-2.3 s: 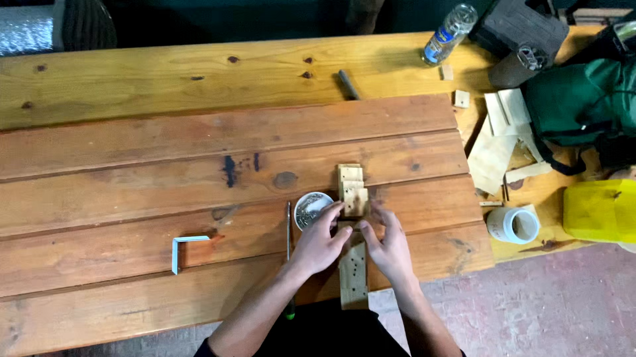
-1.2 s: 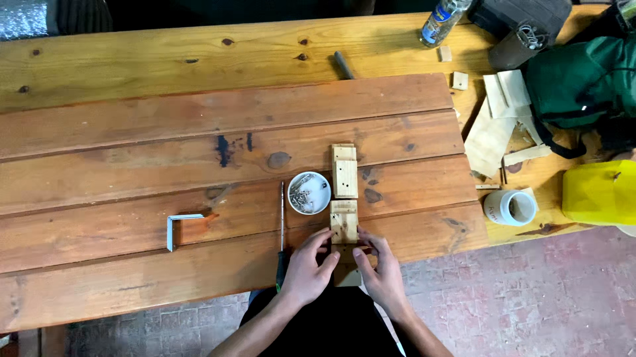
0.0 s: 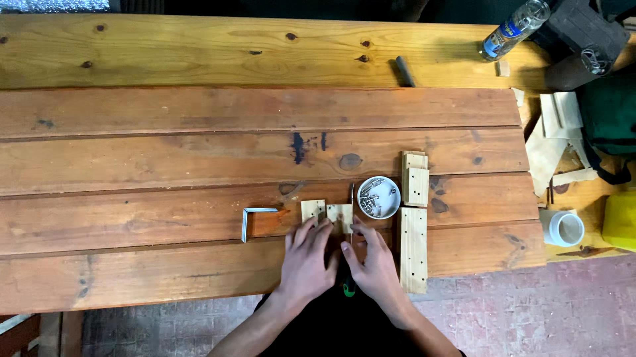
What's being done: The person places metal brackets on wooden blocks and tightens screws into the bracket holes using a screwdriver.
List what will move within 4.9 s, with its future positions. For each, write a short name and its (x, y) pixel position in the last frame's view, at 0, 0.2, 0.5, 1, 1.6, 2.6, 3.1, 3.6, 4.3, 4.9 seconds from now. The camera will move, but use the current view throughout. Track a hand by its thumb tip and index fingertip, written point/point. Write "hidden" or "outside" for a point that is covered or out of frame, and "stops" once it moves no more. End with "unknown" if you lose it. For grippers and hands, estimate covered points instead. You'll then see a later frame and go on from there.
rectangular wooden block: (313, 212) (314, 212) (303, 215) (296, 248) (296, 248) (312, 223) stops
metal L bracket: (248, 211) (248, 211) (248, 211) (250, 212) (257, 209) (321, 220) (323, 215) (324, 213) stops
left hand: (339, 252)/(330, 225) (335, 252)/(331, 229) (326, 254)/(322, 231) (254, 238)/(239, 242) (262, 219)/(258, 222) (322, 244)/(314, 225) (325, 237)/(320, 222) (324, 230)/(324, 217) (323, 230)/(321, 228) (323, 229)/(325, 222)
right hand: (344, 245)/(350, 228) (340, 246)/(348, 226) (328, 249)/(333, 229) (275, 219)/(277, 210) (277, 217)/(272, 204) (321, 202)/(323, 201) (346, 206)/(347, 197) (383, 203)/(382, 198) (334, 226)/(332, 222) (332, 229)/(326, 232)

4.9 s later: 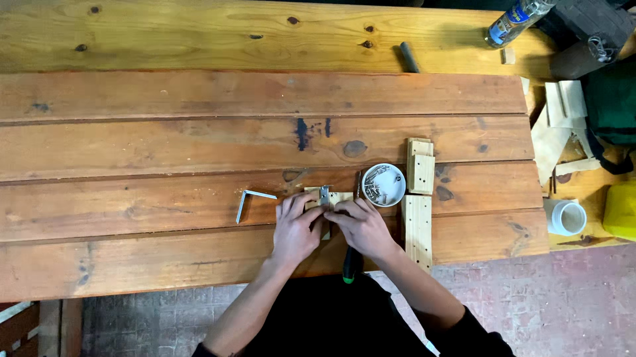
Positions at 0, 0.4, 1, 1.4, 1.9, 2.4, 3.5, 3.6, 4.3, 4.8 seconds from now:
green and black screwdriver: (352, 254) (352, 254) (384, 225) (377, 220) (360, 220) (361, 229) (360, 221) (359, 221) (361, 221) (357, 230)
right hand: (335, 216)/(329, 219) (358, 234)/(351, 237) (361, 220)/(368, 222) (358, 217)/(357, 219) (338, 221)/(344, 218) (342, 227)/(342, 226) (336, 219)/(345, 219) (332, 220)/(341, 218) (344, 219)/(349, 220) (335, 223)/(335, 222)

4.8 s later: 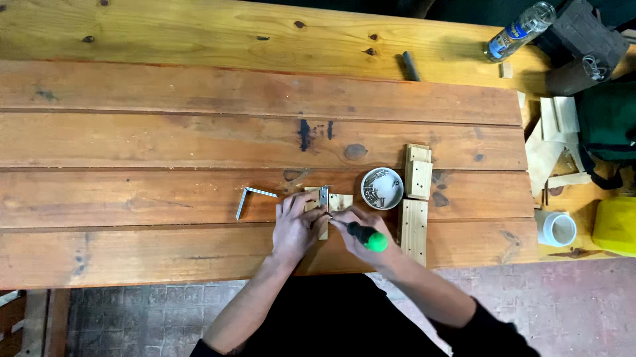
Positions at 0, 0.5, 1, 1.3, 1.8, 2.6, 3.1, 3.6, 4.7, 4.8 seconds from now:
rectangular wooden block: (314, 206) (314, 207) (323, 212) (324, 212) (323, 213) (322, 214) (327, 228) stops
green and black screwdriver: (356, 230) (357, 186) (362, 190) (362, 190) (362, 190) (362, 190) (362, 190) (360, 195) (381, 200) (381, 200)
small metal screw: hidden hidden hidden hidden hidden (347, 201) (330, 195) stops
left hand: (326, 216)/(326, 211) (326, 219)/(326, 211) (335, 220)/(335, 213) (335, 219)/(335, 214) (334, 218)/(334, 215) (327, 217)/(329, 215) (322, 206)/(325, 199) (331, 202)/(330, 200) stops
right hand: (335, 222)/(334, 221) (352, 224)/(358, 222) (363, 228)/(368, 221) (378, 195)/(378, 192) (377, 197)/(381, 194) (347, 201)/(346, 201) (335, 202)/(331, 204) (361, 218)/(368, 215) (347, 200)/(356, 196) (345, 200)/(355, 195)

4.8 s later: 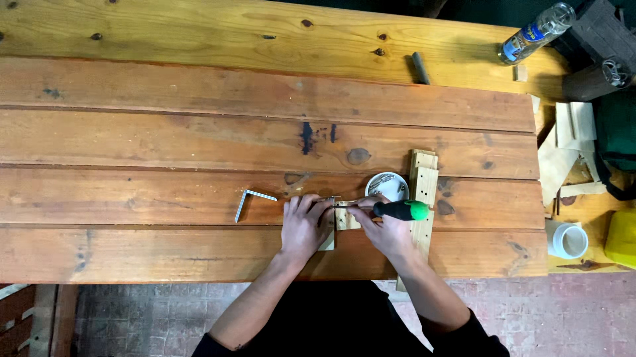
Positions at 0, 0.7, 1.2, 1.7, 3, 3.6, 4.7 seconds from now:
green and black screwdriver: (383, 209) (372, 211) (365, 215) (367, 209) (368, 221) (361, 213) (356, 213)
right hand: (346, 208)/(357, 203) (347, 211)/(349, 207) (348, 217)/(348, 212) (341, 212)/(346, 207) (347, 218)/(349, 218) (345, 214)/(346, 209) (340, 211)/(341, 212)

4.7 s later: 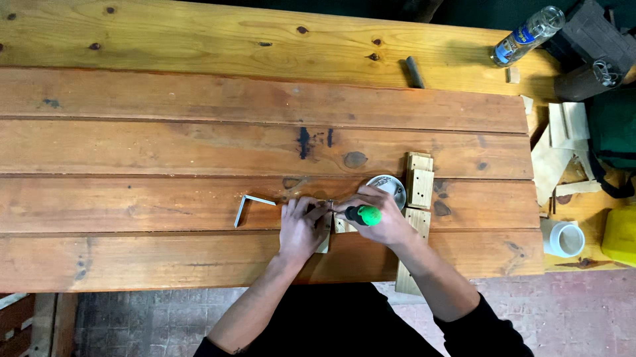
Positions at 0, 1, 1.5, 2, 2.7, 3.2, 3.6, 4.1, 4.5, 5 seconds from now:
rectangular wooden block: (323, 239) (318, 206) (330, 195) (337, 196) (344, 198) (343, 197) (339, 193) (330, 191) stops
metal L bracket: (329, 208) (329, 213) (329, 222) (326, 228) (328, 209) stops
green and black screwdriver: (354, 214) (361, 203) (355, 204) stops
left hand: (327, 214)/(329, 210) (306, 228)/(311, 207) (314, 205)/(326, 200) (336, 205)/(347, 201) (330, 242)/(322, 221) (334, 233)/(329, 221) (333, 228)/(330, 223) (336, 226)/(333, 220) stops
right hand: (338, 213)/(339, 214) (363, 236)/(368, 232) (344, 240)/(341, 231) (338, 206)/(338, 187) (343, 203)/(343, 191) (339, 204)/(343, 194) (368, 202)/(372, 188) (369, 221)/(369, 220) (369, 213)/(368, 211) (369, 213)/(371, 213)

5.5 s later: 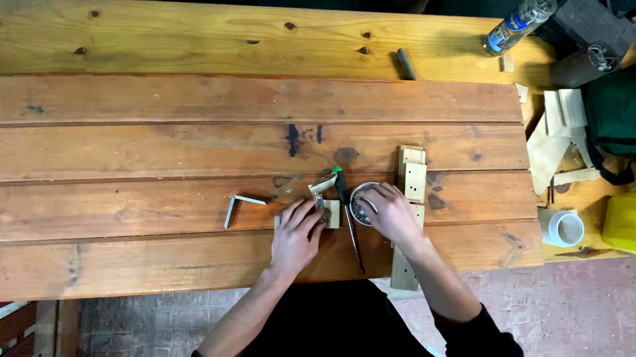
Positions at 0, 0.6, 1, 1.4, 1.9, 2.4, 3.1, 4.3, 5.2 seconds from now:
green and black screwdriver: (345, 201) (345, 201) (345, 201) (345, 201) (345, 201) (345, 201) (345, 201) (360, 227) (334, 229)
small metal screw: hidden hidden hidden (333, 211) (320, 213) (317, 215) (319, 217) (318, 218) hidden
right hand: (358, 201)/(355, 196) (337, 221)/(336, 217) (338, 219)/(335, 218) (337, 219)/(334, 217) (324, 217)/(320, 215) (324, 217)/(319, 221) (329, 229)/(325, 221) (325, 223)/(326, 217) (316, 226)/(310, 222)

